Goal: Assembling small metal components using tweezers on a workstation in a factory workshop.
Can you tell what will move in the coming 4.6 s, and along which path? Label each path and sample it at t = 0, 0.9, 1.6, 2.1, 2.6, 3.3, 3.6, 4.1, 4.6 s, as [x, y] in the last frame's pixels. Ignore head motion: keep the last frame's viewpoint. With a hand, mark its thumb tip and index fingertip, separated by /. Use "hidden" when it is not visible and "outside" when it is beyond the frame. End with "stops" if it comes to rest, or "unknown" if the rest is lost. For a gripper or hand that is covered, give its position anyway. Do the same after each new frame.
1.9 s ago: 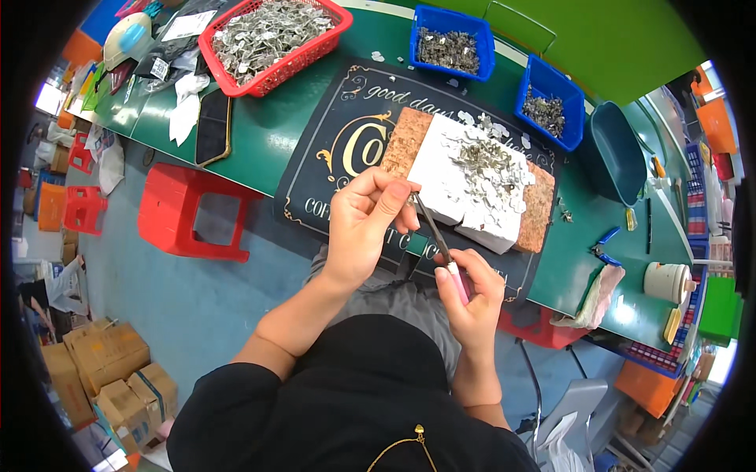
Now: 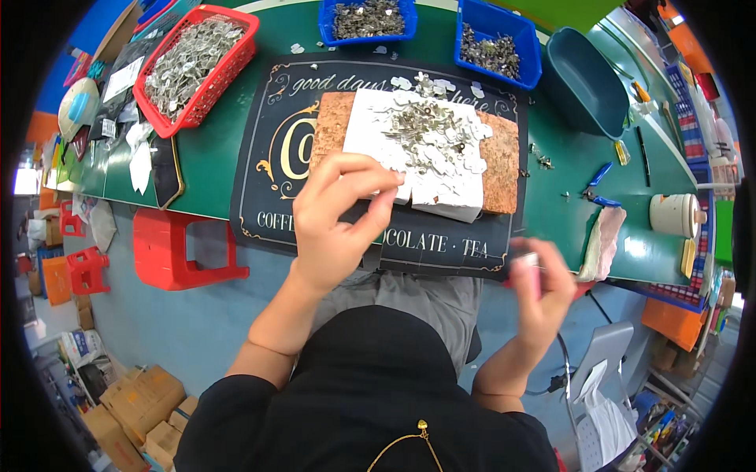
pink-handled long-nose pliers: [523, 251] [447, 250] [436, 256] [437, 265] [468, 267] [533, 201] [554, 178] [579, 147] [574, 200]
small metal clip: [400, 177] [402, 197] [401, 205] [411, 212] hidden hidden hidden hidden hidden
left hand: [385, 189]/[392, 179] [391, 188]/[401, 195] [383, 196]/[411, 205] [399, 205]/[426, 218] [444, 199]/[452, 201] [558, 249]/[547, 239] [549, 225]/[544, 212] [530, 222]/[539, 210] [511, 295]/[538, 278]
right hand: [516, 255]/[525, 242] [444, 268]/[444, 250] [438, 274]/[424, 272] [440, 284]/[418, 285] [480, 269]/[452, 278] [587, 162]/[596, 147] [569, 164]/[558, 147] [572, 158]/[561, 161] [554, 202]/[563, 179]

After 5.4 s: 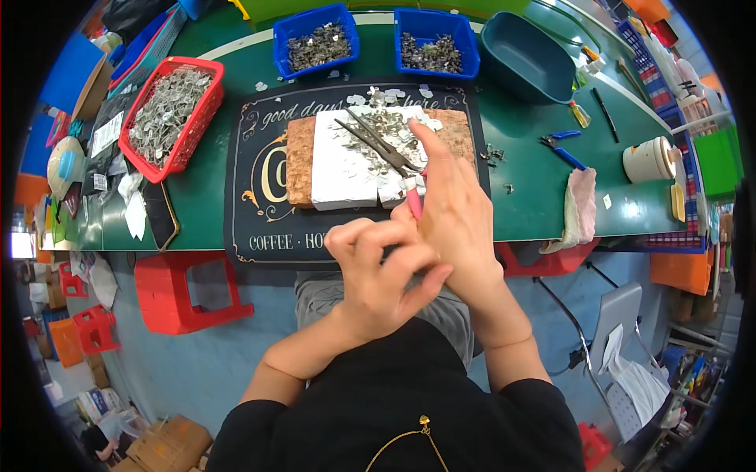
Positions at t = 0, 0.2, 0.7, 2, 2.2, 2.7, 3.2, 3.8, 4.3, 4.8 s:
pink-handled long-nose pliers: [399, 164] [407, 164] [416, 158] [457, 204] [461, 212] [442, 219] [418, 220] [414, 235] [410, 235] [448, 246]
small metal clip: hidden hidden hidden hidden hidden [357, 150] [371, 178] [371, 195] [375, 201] hidden
left hand: [439, 264]/[431, 249] [443, 274]/[435, 254] [448, 273]/[443, 243] [377, 159]/[366, 157] [376, 154]/[367, 153] [353, 165]/[350, 158] [368, 192]/[361, 187] [357, 187]/[367, 198] [355, 184]/[385, 199] [356, 188]/[364, 183]
right hand: [412, 204]/[418, 125] [418, 201]/[422, 129] [427, 193]/[433, 122] [461, 228]/[467, 202] [459, 235]/[464, 209] [443, 241]/[445, 224] [423, 240]/[421, 226] [413, 257]/[407, 248] [411, 250]/[403, 257] [460, 244]/[448, 264]

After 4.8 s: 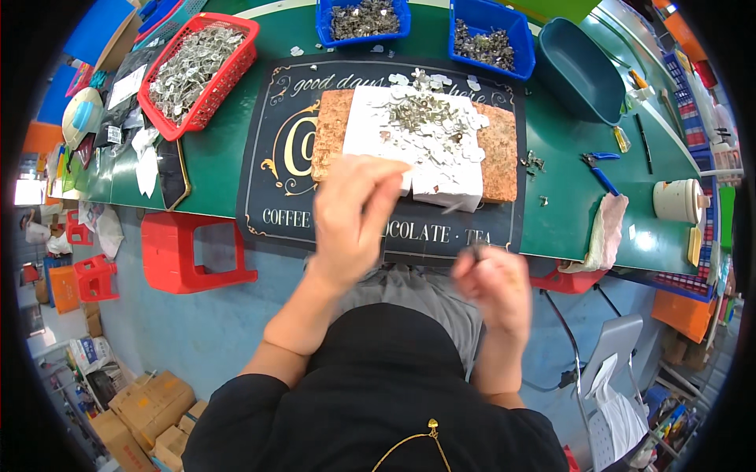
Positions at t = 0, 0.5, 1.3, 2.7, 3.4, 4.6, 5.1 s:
pink-handled long-nose pliers: [476, 253] [557, 213] [431, 233] [418, 235] [416, 236] [417, 259] [555, 206]
small metal clip: hidden hidden [389, 175] [382, 193] [381, 198] [392, 218] hidden
left hand: [392, 174]/[401, 171] [386, 143]/[380, 136] [386, 182]/[376, 181] [362, 182]/[393, 192] [361, 185]/[391, 194] [369, 195]/[407, 214] [391, 144]/[389, 133]
right hand: [490, 253]/[472, 270] [541, 224]/[552, 220] [424, 252]/[425, 237] [419, 252]/[406, 254] [419, 256]/[407, 254] [440, 262]/[421, 293] [544, 220]/[553, 217]

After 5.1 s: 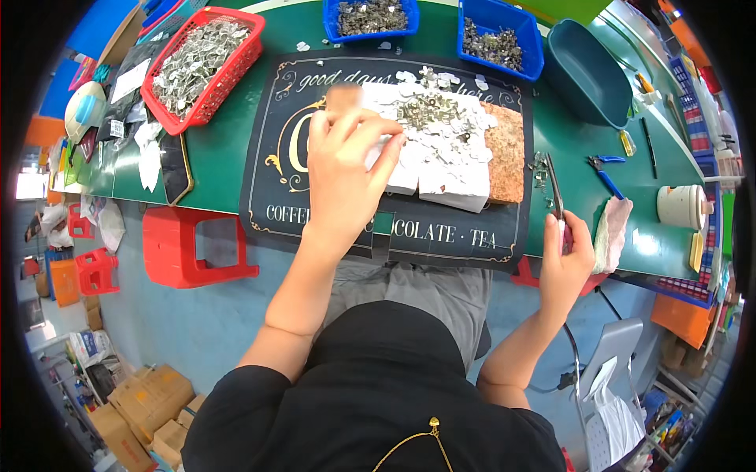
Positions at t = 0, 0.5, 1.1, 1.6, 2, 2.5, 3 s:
pink-handled long-nose pliers: [559, 206] [449, 217] [434, 219] [438, 216] [436, 215] [434, 221] [516, 228]
small metal clip: hidden [414, 154] [406, 166] [404, 164] [406, 166] [408, 176] hidden
left hand: [396, 142]/[394, 130] [408, 173]/[395, 167] [392, 153]/[399, 167] [392, 156]/[391, 168] [394, 155]/[394, 171] [394, 154]/[419, 181] [418, 157]/[417, 157]
right hand: [548, 220]/[557, 218] [443, 228]/[451, 215] [431, 238]/[420, 231] [432, 235]/[427, 222] [430, 234]/[425, 223] [434, 240]/[420, 240] [519, 231]/[502, 234]

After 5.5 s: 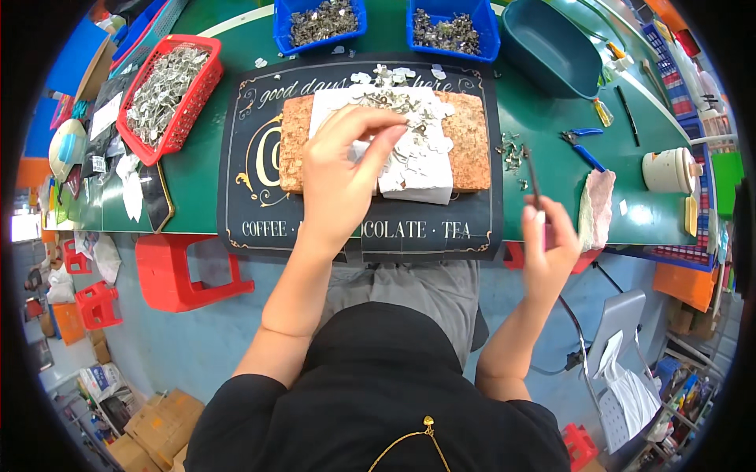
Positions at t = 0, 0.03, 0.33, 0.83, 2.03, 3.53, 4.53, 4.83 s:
pink-handled long-nose pliers: [536, 198] [526, 208] [446, 217] [436, 214] [410, 230] [445, 221] [416, 217] [414, 217]
small metal clip: [408, 123] [407, 124] [389, 168] [383, 161] [378, 186] hidden hidden hidden
left hand: [404, 136]/[400, 133] [401, 135]/[398, 134] [356, 158]/[383, 161] [380, 177]/[370, 172] [359, 169]/[391, 191] [353, 152]/[364, 168] [363, 166]/[364, 176] [350, 160]/[375, 173]
right hand: [524, 209]/[531, 202] [512, 214]/[519, 205] [443, 234]/[444, 217] [433, 231]/[435, 216] [424, 247]/[406, 270] [437, 236]/[447, 218] [416, 236]/[413, 226] [412, 237]/[409, 228]

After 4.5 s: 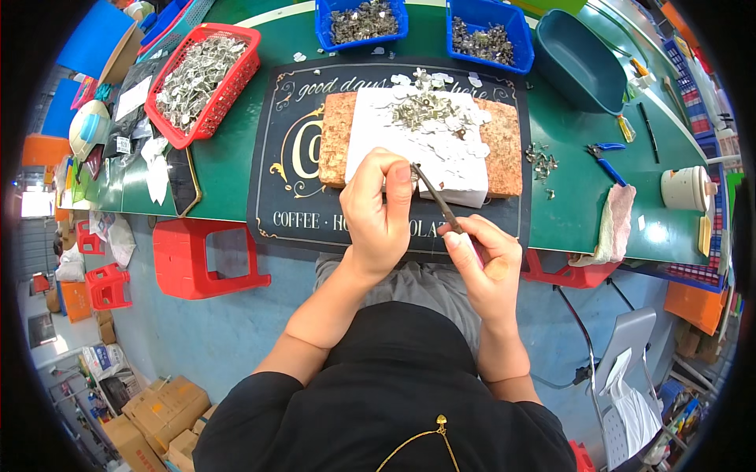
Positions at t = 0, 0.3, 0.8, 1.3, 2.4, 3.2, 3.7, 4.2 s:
pink-handled long-nose pliers: [450, 218] [448, 218] [432, 245] [558, 196] [497, 217] [464, 225] [455, 226] [442, 245]
small metal clip: [413, 172] [413, 175] [409, 194] hidden hidden hidden hidden hidden
small metal clip: hidden hidden hidden hidden [460, 138] [425, 180] [420, 187] [421, 201]
left hand: [406, 163]/[405, 174] [396, 157]/[416, 172] [388, 169]/[421, 200] [455, 142]/[461, 128] [453, 152]/[458, 132] [411, 178]/[416, 170] [411, 175]/[420, 192] [408, 179]/[428, 199]
right hand: [449, 236]/[446, 227] [445, 237]/[442, 228] [450, 247]/[431, 284] [556, 206]/[559, 207] [492, 234]/[489, 224] [465, 240]/[465, 233] [455, 243]/[453, 238] [460, 252]/[444, 283]

